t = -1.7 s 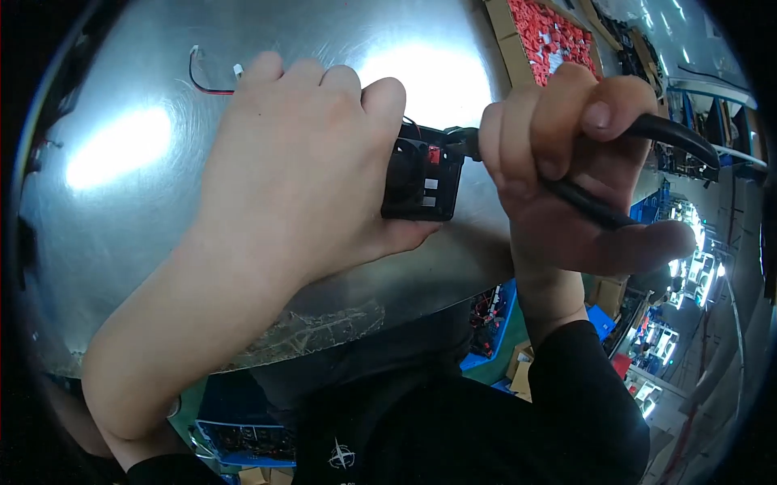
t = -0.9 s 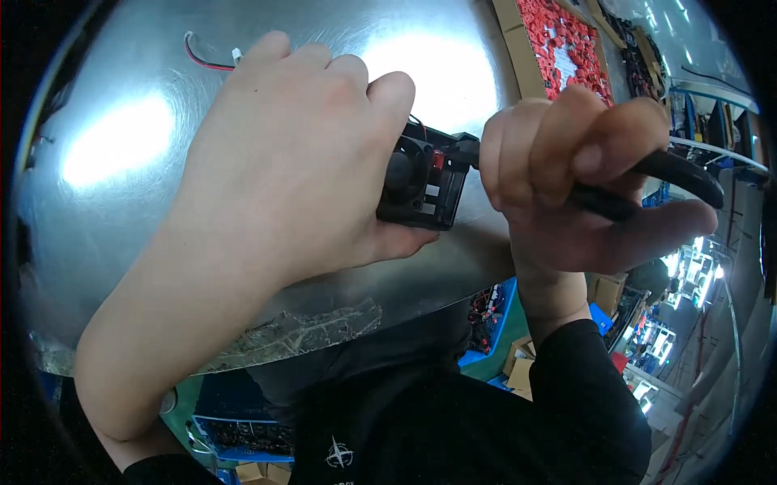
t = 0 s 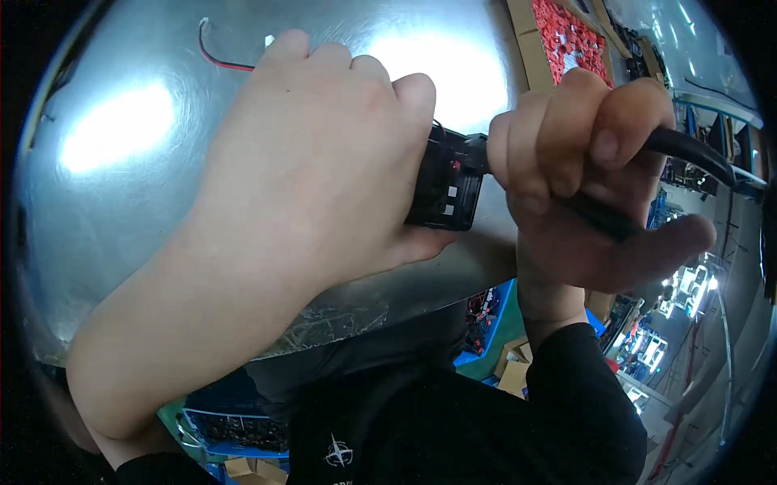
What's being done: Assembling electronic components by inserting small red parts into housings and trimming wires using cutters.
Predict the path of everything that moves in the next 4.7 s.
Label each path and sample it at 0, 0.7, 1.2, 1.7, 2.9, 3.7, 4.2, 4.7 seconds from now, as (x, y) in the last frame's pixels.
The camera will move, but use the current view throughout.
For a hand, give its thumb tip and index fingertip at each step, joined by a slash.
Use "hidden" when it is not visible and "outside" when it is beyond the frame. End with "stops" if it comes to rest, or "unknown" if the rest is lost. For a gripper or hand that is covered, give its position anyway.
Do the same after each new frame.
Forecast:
black fan housing with red part and wires: (435, 179) (441, 204) (439, 173) (417, 153) (427, 182) stops
black-handled cutters: (585, 176) (513, 100) (595, 154) (605, 172) (591, 144) (545, 141) (547, 91) (516, 52)
left hand: (394, 208)/(370, 115) (394, 233)/(373, 133) (391, 212)/(388, 109) (378, 192)/(367, 95) (393, 223)/(388, 112) (406, 229)/(406, 115) (401, 229)/(415, 109) (400, 229)/(434, 94)
right hand: (726, 259)/(622, 141) (588, 2)/(533, 53) (728, 244)/(651, 146) (706, 326)/(599, 145) (716, 151)/(665, 39) (610, 37)/(567, 1) (642, 75)/(587, 14) (649, 66)/(565, 76)

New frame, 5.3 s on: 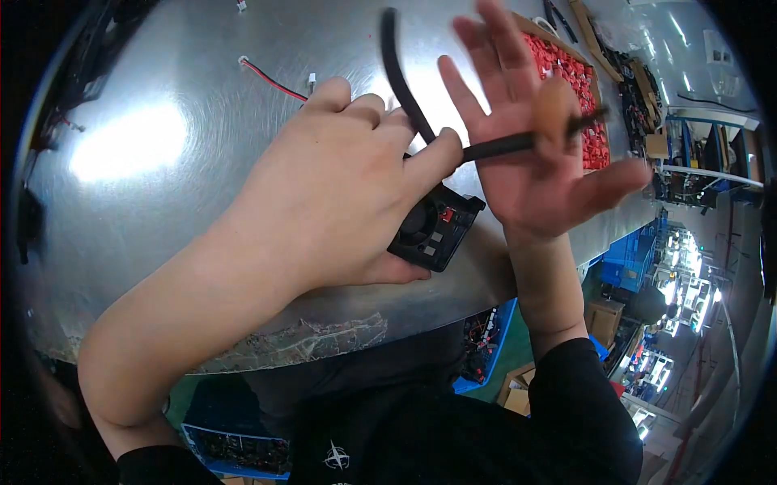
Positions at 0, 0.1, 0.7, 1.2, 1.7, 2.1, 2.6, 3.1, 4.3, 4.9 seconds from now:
black-handled cutters: (455, 127) (464, 130) (540, 128) (555, 220) (542, 217) (548, 209) (544, 207) (553, 212) (562, 226) (540, 167)
left hand: (396, 257)/(442, 138) (392, 252)/(430, 145) (401, 265)/(449, 154) (400, 249)/(393, 169) (400, 247)/(396, 166) (403, 247)/(403, 160) (404, 243)/(402, 172) (410, 245)/(405, 154) (393, 246)/(396, 158) (413, 254)/(399, 151)
right hand: (659, 156)/(556, 140) (652, 126)/(532, 83) (651, 123)/(585, 32) (653, 353)/(688, 216) (662, 338)/(672, 156) (672, 340)/(660, 108) (628, 377)/(662, 94) (632, 376)/(677, 102) (639, 356)/(654, 234) (683, 236)/(610, 45)

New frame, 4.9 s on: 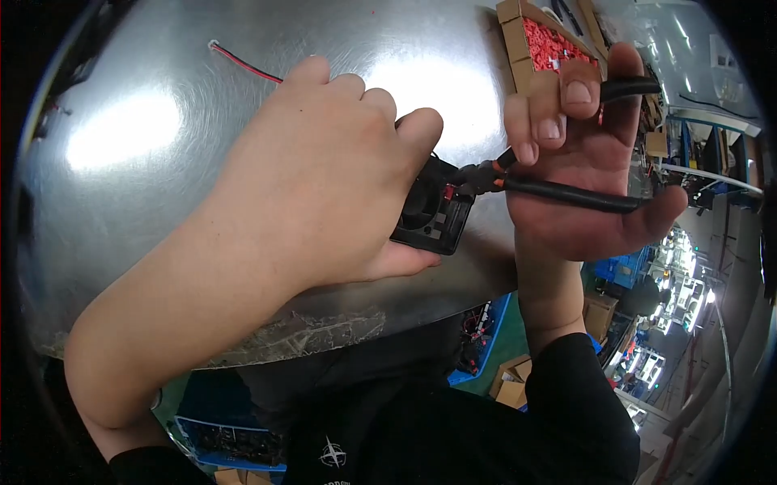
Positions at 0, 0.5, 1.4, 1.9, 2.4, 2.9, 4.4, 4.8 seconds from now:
black fan housing with red part and wires: (422, 201) (423, 201) (417, 203) (414, 201) (412, 197) (407, 196) (422, 195) (420, 195)
black-handled cutters: (544, 164) (549, 168) (541, 172) (554, 233) (548, 243) (534, 270) (546, 209) (546, 216)
left hand: (406, 249)/(393, 141) (404, 245)/(391, 138) (397, 248)/(385, 141) (383, 237)/(383, 138) (384, 238)/(380, 140) (372, 202)/(376, 136) (388, 231)/(391, 134) (388, 229)/(391, 135)
right hand: (689, 246)/(625, 40) (693, 263)/(634, 35) (686, 273)/(625, 35) (654, 367)/(676, 211) (666, 342)/(638, 245) (623, 364)/(504, 304) (673, 310)/(653, 163) (659, 310)/(629, 181)

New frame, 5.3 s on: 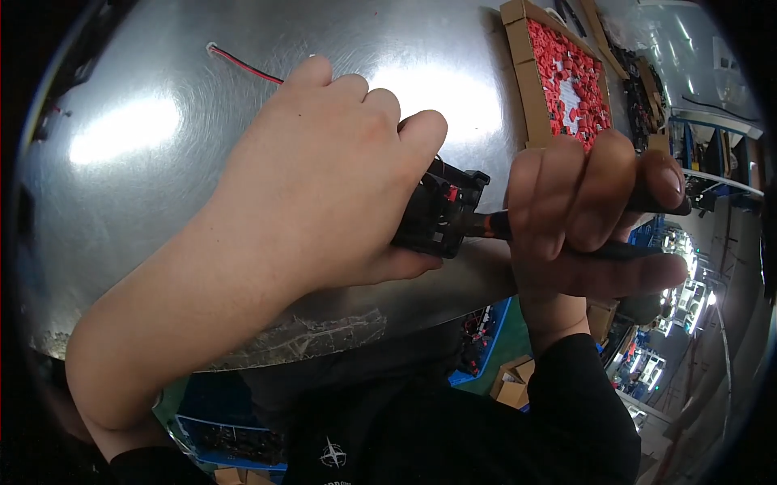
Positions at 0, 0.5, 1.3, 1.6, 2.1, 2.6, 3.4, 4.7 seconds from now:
black fan housing with red part and wires: (427, 204) (430, 209) (362, 76) hidden (405, 165) (395, 218) (406, 223) (412, 211)
black-handled cutters: (565, 228) (554, 283) (480, 92) (471, 83) (479, 81) (661, 244) (601, 252) (583, 209)
left hand: (394, 239)/(397, 142) (392, 231)/(396, 151) (373, 156)/(366, 86) unknown
right hand: (683, 317)/(691, 198) (630, 371)/(551, 333) (564, 62)/(510, 18) (547, 46)/(486, 10) (556, 47)/(498, 10) (695, 286)/(662, 158) (673, 392)/(697, 216) (678, 204)/(547, 204)

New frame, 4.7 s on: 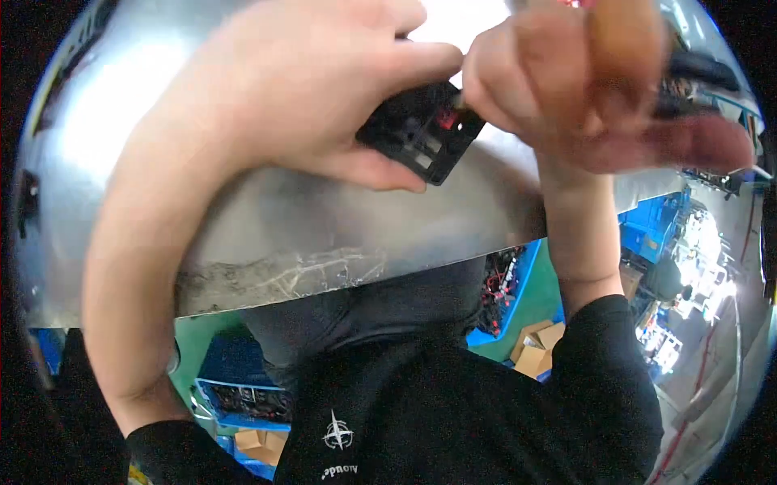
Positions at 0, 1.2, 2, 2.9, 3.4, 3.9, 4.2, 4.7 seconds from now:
black fan housing with red part and wires: (410, 127) (411, 74) (424, 100) (462, 98) (460, 94) (468, 119) (466, 124) (477, 122)
black-handled cutters: (595, 95) (581, 48) (554, 60) (543, 68) (588, 62) (577, 48) (563, 71) (600, 106)
left hand: (388, 167)/(442, 86) (397, 125)/(450, 70) (426, 143)/(397, 41) (473, 130)/(428, 51) (459, 128)/(417, 45) (454, 146)/(433, 47) (458, 149)/(425, 59) (464, 150)/(423, 65)
right hand: (705, 91)/(553, 95) (655, 32)/outside (684, 47)/outside unknown

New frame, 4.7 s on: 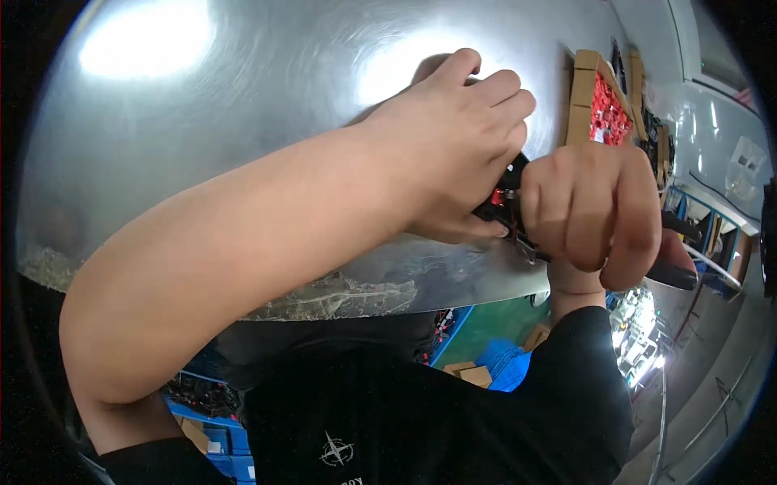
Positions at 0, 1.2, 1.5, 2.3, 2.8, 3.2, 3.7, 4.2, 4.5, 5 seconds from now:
black fan housing with red part and wires: (507, 194) (514, 191) (510, 190) (500, 202) (492, 192) (536, 229) (578, 311) (496, 349) (485, 370) (485, 370)
black-handled cutters: (613, 230) (595, 226) (591, 215) (590, 256) (571, 291) (619, 290) (562, 269) (477, 317) (450, 309) (441, 433)
left hand: (489, 212)/(482, 132) (480, 202)/(483, 122) (480, 204)/(484, 121) (476, 212)/(495, 140) (467, 195)/(492, 130) (472, 211)/(513, 145) (471, 201)/(538, 133) (449, 91)/(465, 68) (441, 97)/(460, 76) (451, 424)/(492, 324)
right hand: (686, 274)/(610, 283) (665, 288)/(627, 150) (674, 268)/(631, 149) (643, 325)/(603, 165) (601, 378)/(567, 218) (606, 284)/(628, 255) (555, 260)/(562, 233) (494, 322)/(496, 315) (455, 307)/(460, 295) (431, 444)/(460, 430)

